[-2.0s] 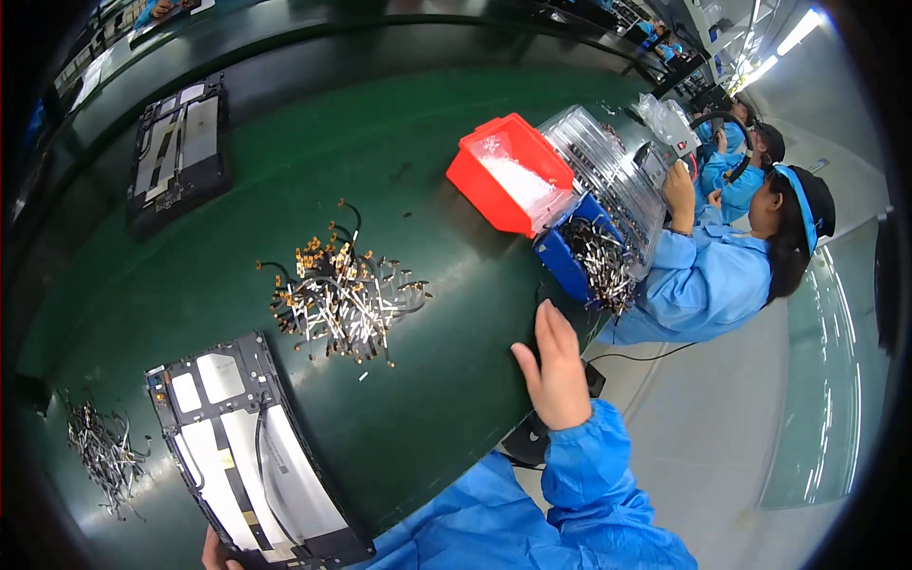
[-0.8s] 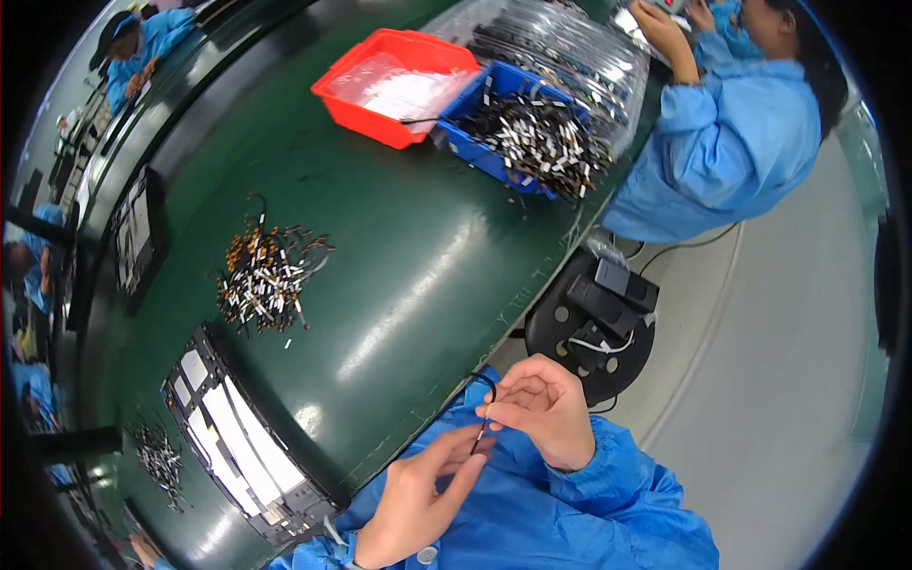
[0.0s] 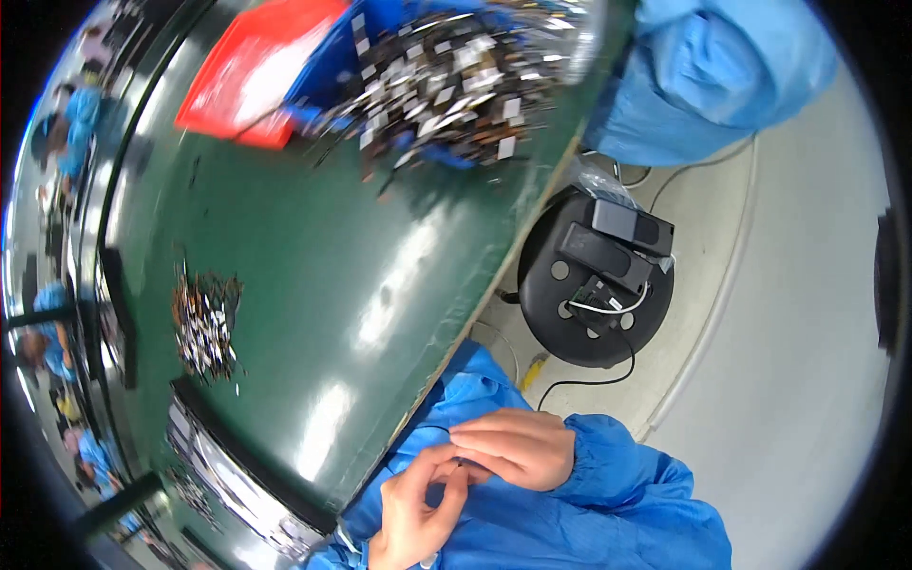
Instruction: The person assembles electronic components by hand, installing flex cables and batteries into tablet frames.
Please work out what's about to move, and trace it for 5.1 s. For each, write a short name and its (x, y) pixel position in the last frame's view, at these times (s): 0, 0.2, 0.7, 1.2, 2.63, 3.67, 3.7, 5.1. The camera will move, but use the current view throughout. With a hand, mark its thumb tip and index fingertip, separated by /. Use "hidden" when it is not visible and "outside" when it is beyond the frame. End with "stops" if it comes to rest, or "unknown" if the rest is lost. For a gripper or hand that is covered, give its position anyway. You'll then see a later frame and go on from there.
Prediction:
curved black flex cable: (445, 447) (445, 450) (427, 500) (432, 527) (291, 543) hidden hidden (240, 495)
left hand: (464, 470)/(469, 448) (470, 490)/(456, 454) (437, 530)/(424, 501) (441, 547)/(429, 528) (307, 558)/(297, 546) (248, 529)/(252, 526) (250, 529)/(254, 527) (262, 543)/(256, 528)
right hand: (463, 452)/(456, 435) (465, 465)/(452, 449) (429, 505)/(418, 497) (440, 518)/(417, 522) (294, 536)/(265, 532) (261, 23)/(268, 10) (281, 20)/(292, 8) (249, 499)/(232, 492)

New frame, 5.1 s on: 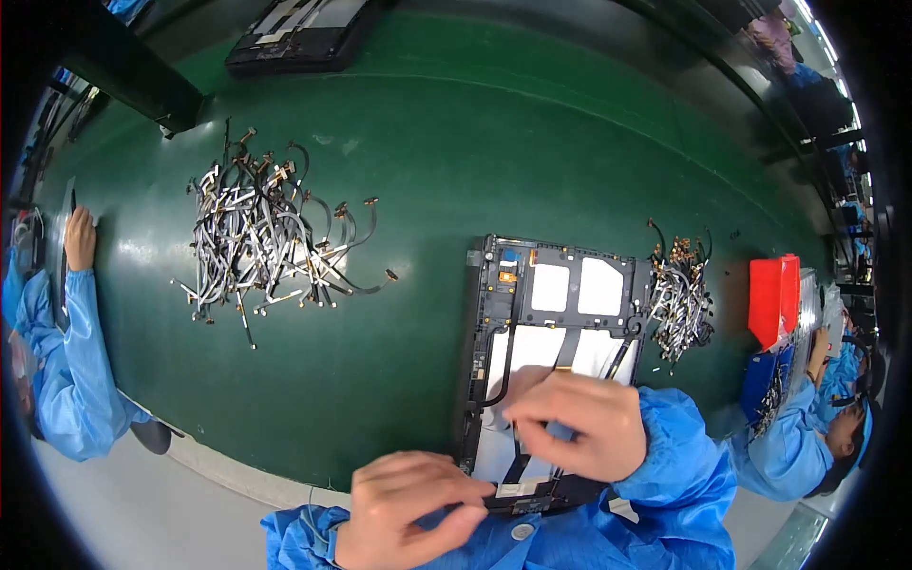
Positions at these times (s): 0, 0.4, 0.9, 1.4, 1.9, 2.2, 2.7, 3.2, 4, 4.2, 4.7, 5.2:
curved black flex cable: (514, 432) (512, 422) (505, 405) (506, 403) (501, 403) (503, 403) (502, 388) (502, 378) (504, 373) (505, 377) stops
left hand: (474, 505)/(481, 481) (434, 457)/(443, 434) (449, 447)/(462, 423) (458, 445)/(467, 421) (491, 470)/(494, 461) (503, 449)/(504, 442) (504, 437)/(494, 437) (506, 437)/(492, 442) (503, 436)/(491, 437) (488, 455)/(484, 448) (443, 447)/(454, 425) (434, 469)/(433, 429)
right hand: (519, 443)/(512, 422) (521, 416)/(518, 396) (518, 399)/(520, 380) (517, 403)/(519, 383) (512, 401)/(512, 384) (517, 403)/(511, 384) (520, 385)/(519, 368) (513, 355)/(518, 340) (533, 383)/(525, 338) (537, 387)/(523, 341) (556, 450)/(535, 428) (655, 411)/(663, 378)

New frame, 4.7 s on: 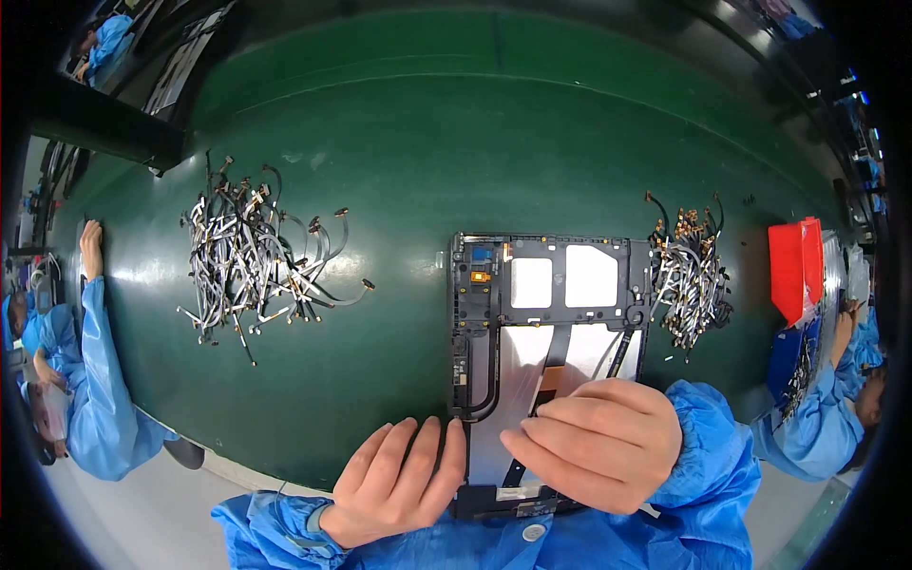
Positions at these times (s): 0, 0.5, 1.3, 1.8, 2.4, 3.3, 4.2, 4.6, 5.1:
black tablet frame with silver panels: (546, 370) (541, 373) (644, 134) (528, 3) outside stops
tiny black oblong piece: hidden hidden hidden hidden (824, 254) (722, 247) (725, 267) stops
left hand: (441, 449)/(452, 427) (437, 470)/(430, 432) (352, 339)/(357, 310) (355, 292)/(370, 254) (619, 350)/(655, 323) (683, 300)/(693, 256) (677, 311)/(690, 290) (678, 305)/(690, 288) (679, 323)/(694, 288)
right hand: (552, 454)/(524, 433) (670, 402)/(677, 367) (754, 183)/(743, 118) (574, 15)/outside (855, 253)/(859, 229) (730, 261)/(733, 245) (726, 277)/(733, 262) (740, 286)/(744, 271) (721, 275)/(732, 275)

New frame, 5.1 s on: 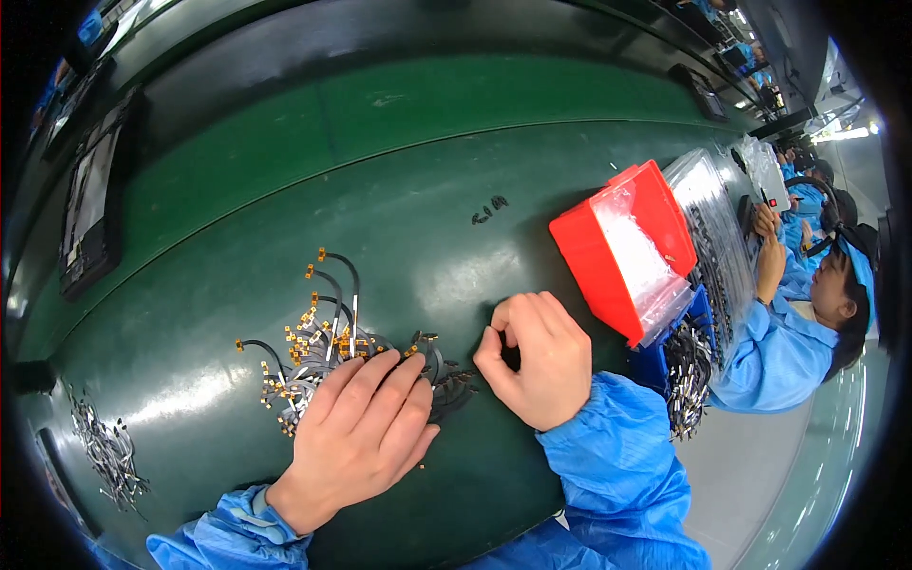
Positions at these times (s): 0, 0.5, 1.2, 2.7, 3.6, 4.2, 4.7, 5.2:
left hand: (424, 428)/(422, 388) (423, 436)/(424, 414) (413, 418)/(415, 392) (427, 431)/(420, 400) (403, 418)/(407, 383) (385, 407)/(400, 379) unknown
right hand: (488, 333)/(499, 332) (507, 338)/(495, 323) (501, 336)/(504, 319) (513, 328)/(509, 309) (498, 393)/(492, 346) (729, 413)/(745, 390) (682, 360)/(700, 331) (697, 367)/(714, 338)

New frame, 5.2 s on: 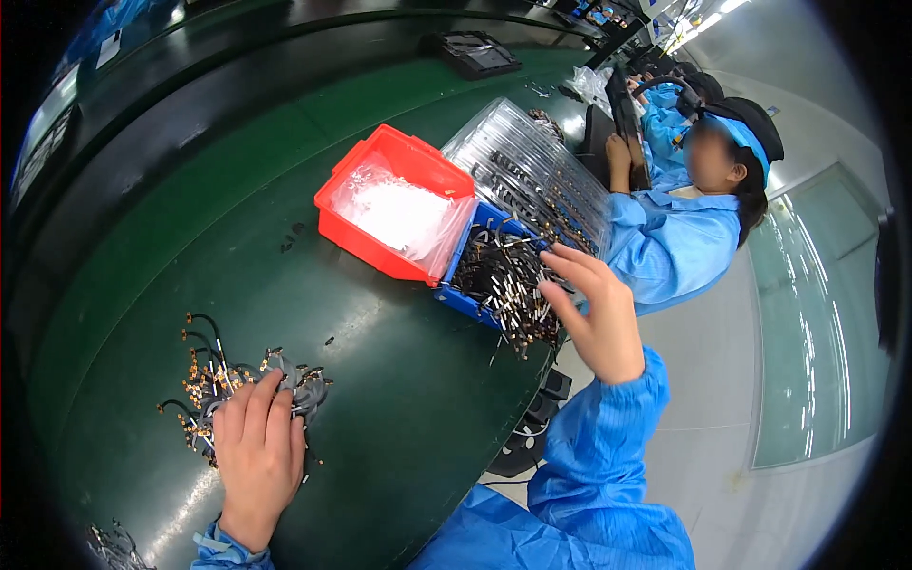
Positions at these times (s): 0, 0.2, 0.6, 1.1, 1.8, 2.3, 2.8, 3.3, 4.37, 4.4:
curved black flex cable: hidden hidden hidden hidden hidden hidden hidden (561, 297) (296, 517) (287, 520)
right hand: (546, 288)/(552, 255) (452, 304)/(455, 271) (468, 272)/(471, 245) (425, 356)/(417, 333) (579, 369)/(577, 353) (548, 337)/(561, 325) (586, 297)/(593, 293) (567, 291)/(568, 262) (280, 509)/(243, 481) (274, 515)/(237, 490)

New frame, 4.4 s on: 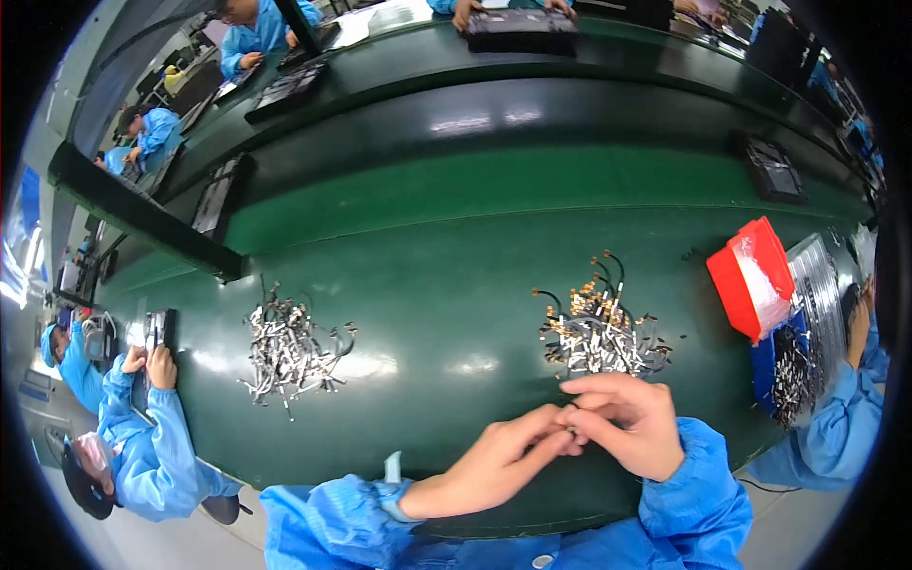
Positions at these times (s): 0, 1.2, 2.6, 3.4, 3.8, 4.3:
curved black flex cable: (573, 430) (561, 422) (445, 340) stops
left hand: (562, 438)/(575, 426) (548, 433)/(569, 405) (359, 363)/(361, 343) (624, 377)/(636, 356) (638, 385)/(633, 350) (655, 401)/(636, 367)
right hand: (575, 419)/(564, 384) (578, 413)/(580, 396) (753, 269)/(757, 263) (713, 304)/(732, 274) (725, 329)/(723, 307) (680, 345)/(680, 324)

